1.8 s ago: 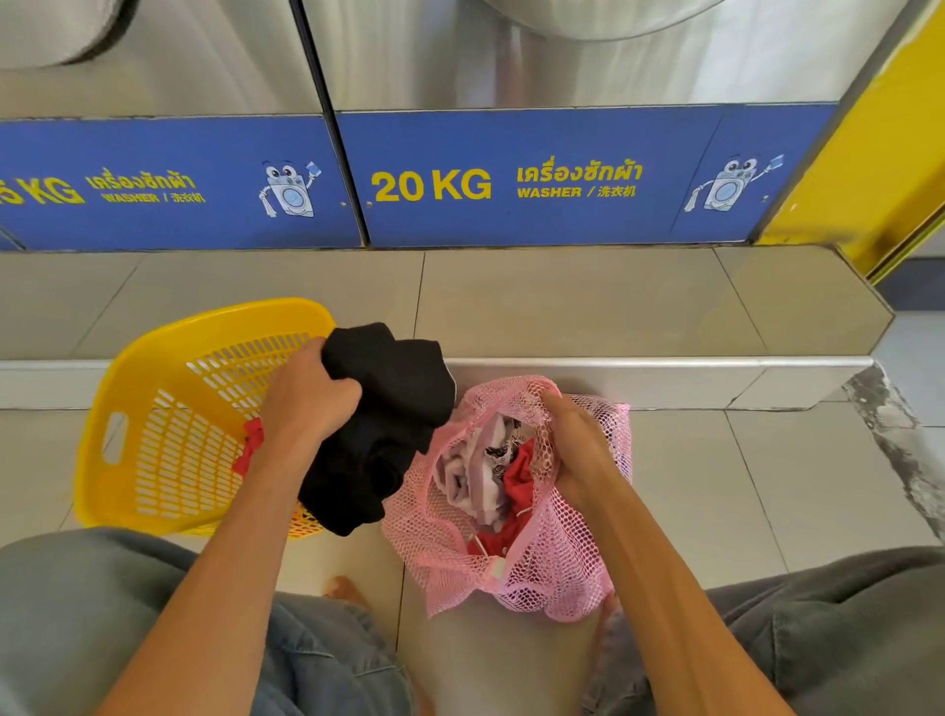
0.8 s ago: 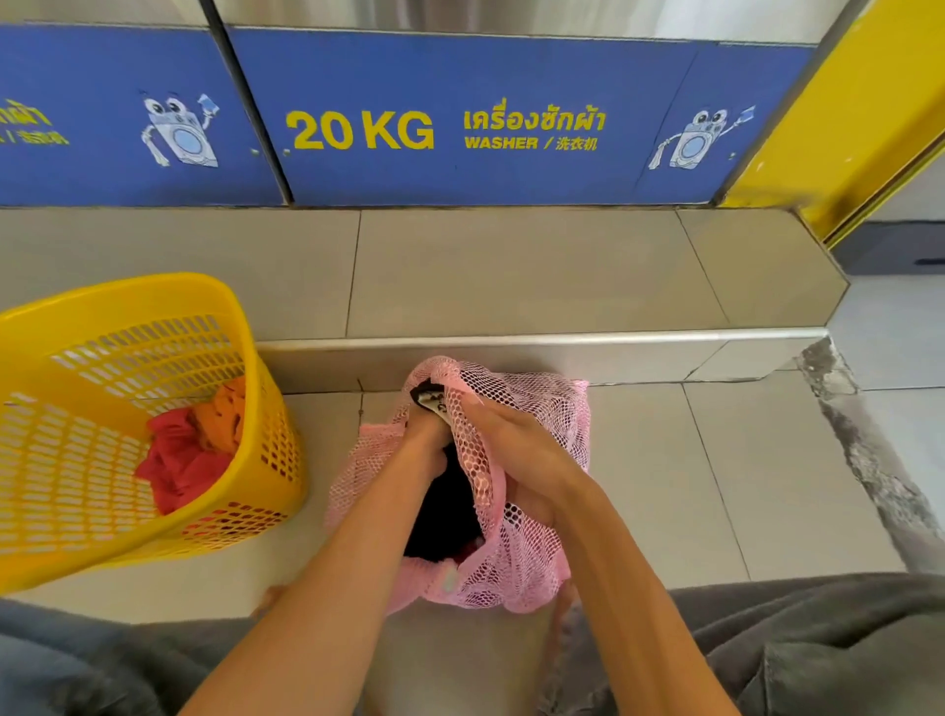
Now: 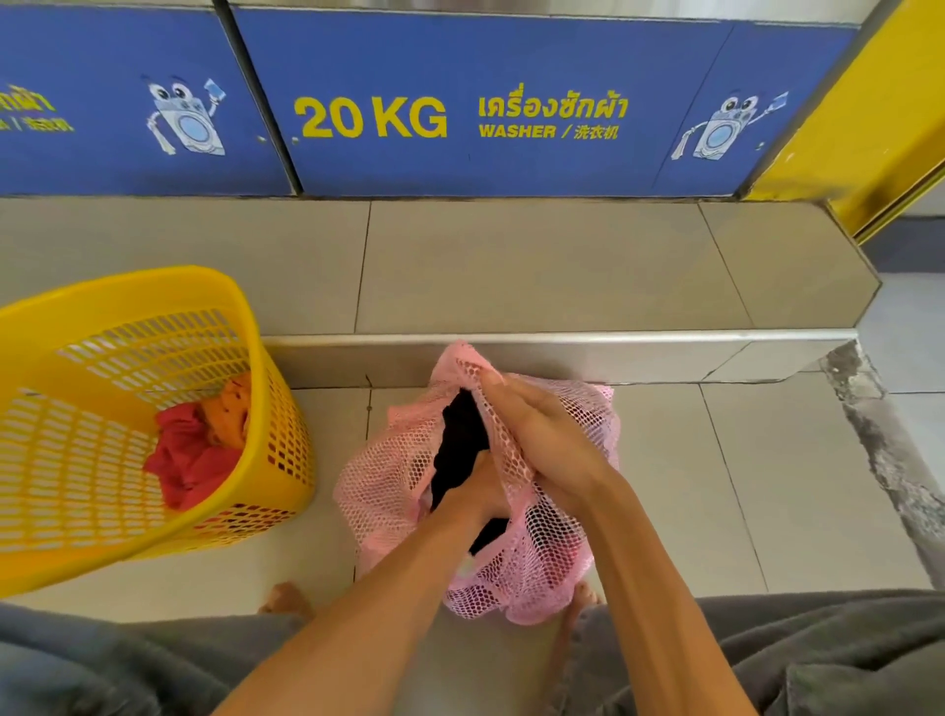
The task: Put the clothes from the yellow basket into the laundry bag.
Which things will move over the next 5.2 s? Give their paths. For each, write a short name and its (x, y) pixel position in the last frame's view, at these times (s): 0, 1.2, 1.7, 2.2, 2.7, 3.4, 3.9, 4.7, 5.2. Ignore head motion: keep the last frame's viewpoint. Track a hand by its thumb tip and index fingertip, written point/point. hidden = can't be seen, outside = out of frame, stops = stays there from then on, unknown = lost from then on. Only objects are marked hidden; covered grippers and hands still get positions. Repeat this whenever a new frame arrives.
black garment: (464, 450) (438, 475) stops
orange garment: (229, 410) hidden (253, 404) (260, 419) (131, 322) (444, 486) (471, 447) (458, 475) (458, 475)
red garment: (189, 458) (189, 458) (189, 458) (189, 458) (189, 458) (189, 458) (189, 458) (189, 458) (222, 477)
pink mesh laundry bag: (495, 495) (468, 519) (447, 501) (450, 488) (464, 515) (499, 528) (502, 510) (463, 513) (448, 490)
left hand: (516, 491)/(514, 474) (328, 349)/(337, 330) (278, 439)/(260, 395) (269, 414)/(252, 383) (61, 325)/(75, 298) (429, 488)/(433, 440) (492, 475)/(494, 420) (204, 362)/(201, 341) (271, 494)/(242, 421)
right hand: (481, 374)/(462, 367) (449, 395)/(434, 399) (431, 379)/(416, 394) (433, 378)/(422, 393) (442, 384)/(433, 395) (492, 387)/(460, 407) (526, 391)/(513, 337) (438, 395)/(415, 360) (434, 389)/(415, 348)

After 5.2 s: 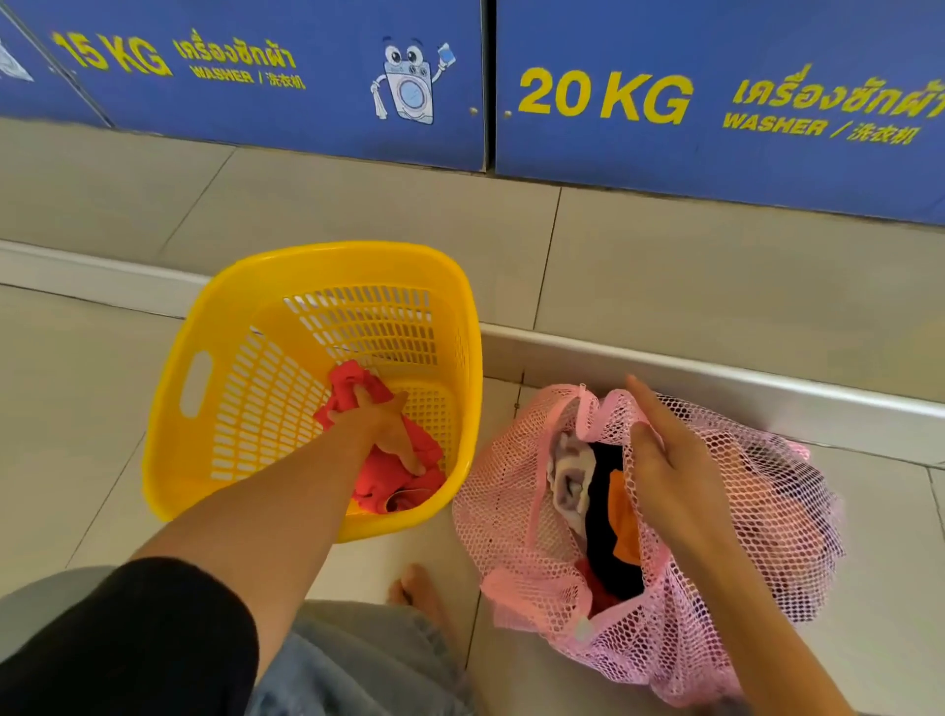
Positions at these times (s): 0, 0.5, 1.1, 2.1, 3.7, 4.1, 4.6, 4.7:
red garment: (381, 447) (388, 458) (401, 363) (434, 420) hidden hidden (652, 483) (650, 483)
pink mesh laundry bag: (650, 543) (652, 536) (666, 559) (683, 583) (704, 605) (732, 624) (743, 601) (733, 592)
left hand: (423, 476)/(399, 393) (408, 453)/(393, 434) (366, 300)/(383, 295) (420, 397)/(435, 402) unknown
right hand: (645, 421)/(630, 369) (657, 412)/(648, 364) (679, 424)/(663, 367) (726, 441)/(710, 380) (771, 451)/(737, 415) (800, 455)/(769, 435) (826, 457)/(805, 421) (814, 458)/(791, 422)

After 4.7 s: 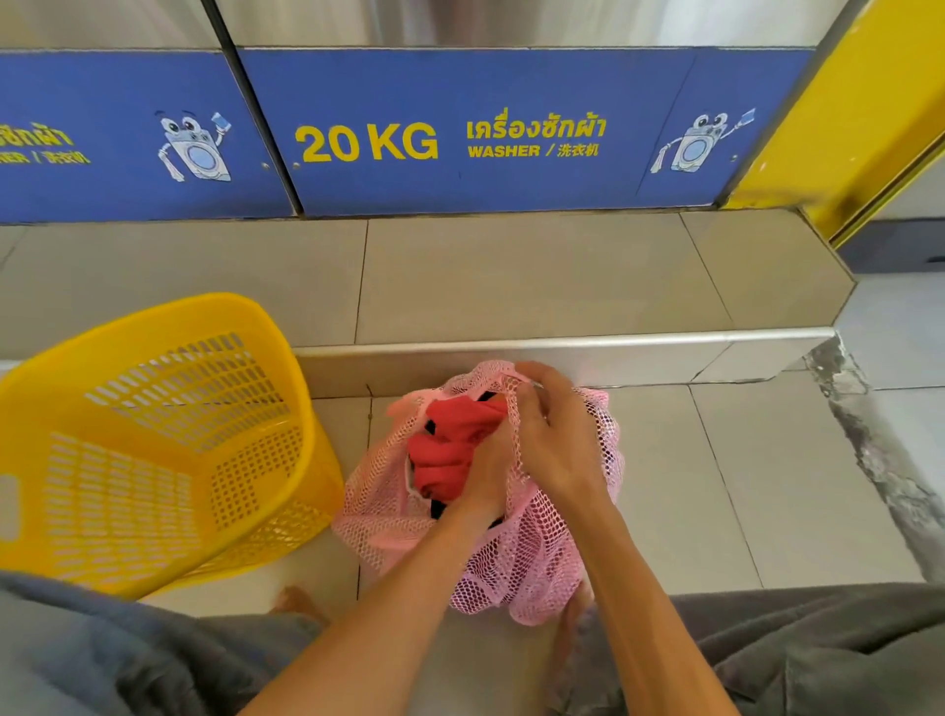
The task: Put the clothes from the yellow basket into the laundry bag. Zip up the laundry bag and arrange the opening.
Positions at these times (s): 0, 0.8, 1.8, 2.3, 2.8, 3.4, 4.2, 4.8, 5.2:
red garment: (450, 443) (479, 487) (488, 519) stops
pink mesh laundry bag: (499, 502) (503, 513) (491, 523) (486, 506) (485, 510) stops
left hand: (527, 435)/(536, 441) (489, 511)/(497, 471) (443, 400)/(431, 388) (437, 357)/(440, 358) (425, 367)/(431, 366) (428, 369)/(424, 378) (426, 418)/(416, 410) (414, 525)/(405, 514) (415, 584)/(407, 562)
right hand: (530, 386)/(517, 365) (500, 414)/(493, 409) (467, 375)/(451, 375) (443, 363)/(441, 368) (446, 362)/(439, 370) (433, 363)/(433, 371) (401, 371)/(449, 397) (420, 368)/(458, 389) (440, 412)/(443, 412)

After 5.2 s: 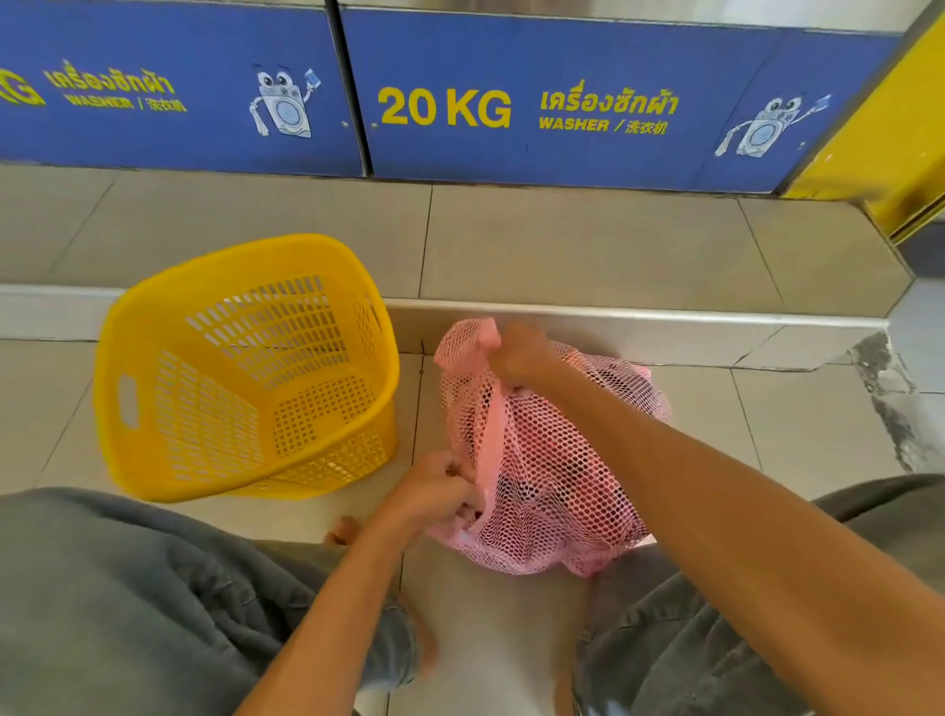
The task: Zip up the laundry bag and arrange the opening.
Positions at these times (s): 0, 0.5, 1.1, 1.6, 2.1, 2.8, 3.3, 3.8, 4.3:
orange garment: (566, 361) (566, 361) (566, 361) (566, 361) (566, 361) (598, 317) (631, 106) (580, 157) (590, 131)
red garment: (546, 450) (546, 450) (546, 450) (546, 450) (546, 450) (583, 395) (590, 195) (546, 237) (567, 198)
pink mesh laundry bag: (539, 455) (530, 450) (561, 454) (541, 452) (523, 456) (583, 386) (606, 203) (568, 231) (571, 217)
left hand: (477, 510)/(470, 489) (453, 515)/(449, 519) (582, 403)/(500, 372) (505, 423)/(477, 387) (499, 420)/(451, 415) (557, 342)/(524, 314) (576, 152)/(551, 133) (520, 188)/(488, 191) (582, 234)/(543, 152)
right hand: (503, 363)/(504, 364) (486, 339)/(495, 349) (644, 393)/(661, 378) (612, 379)/(613, 408) (577, 393)/(574, 406) (655, 343)/(648, 339) (692, 157)/(673, 150) (652, 180)/(647, 199) (581, 268)/(604, 170)

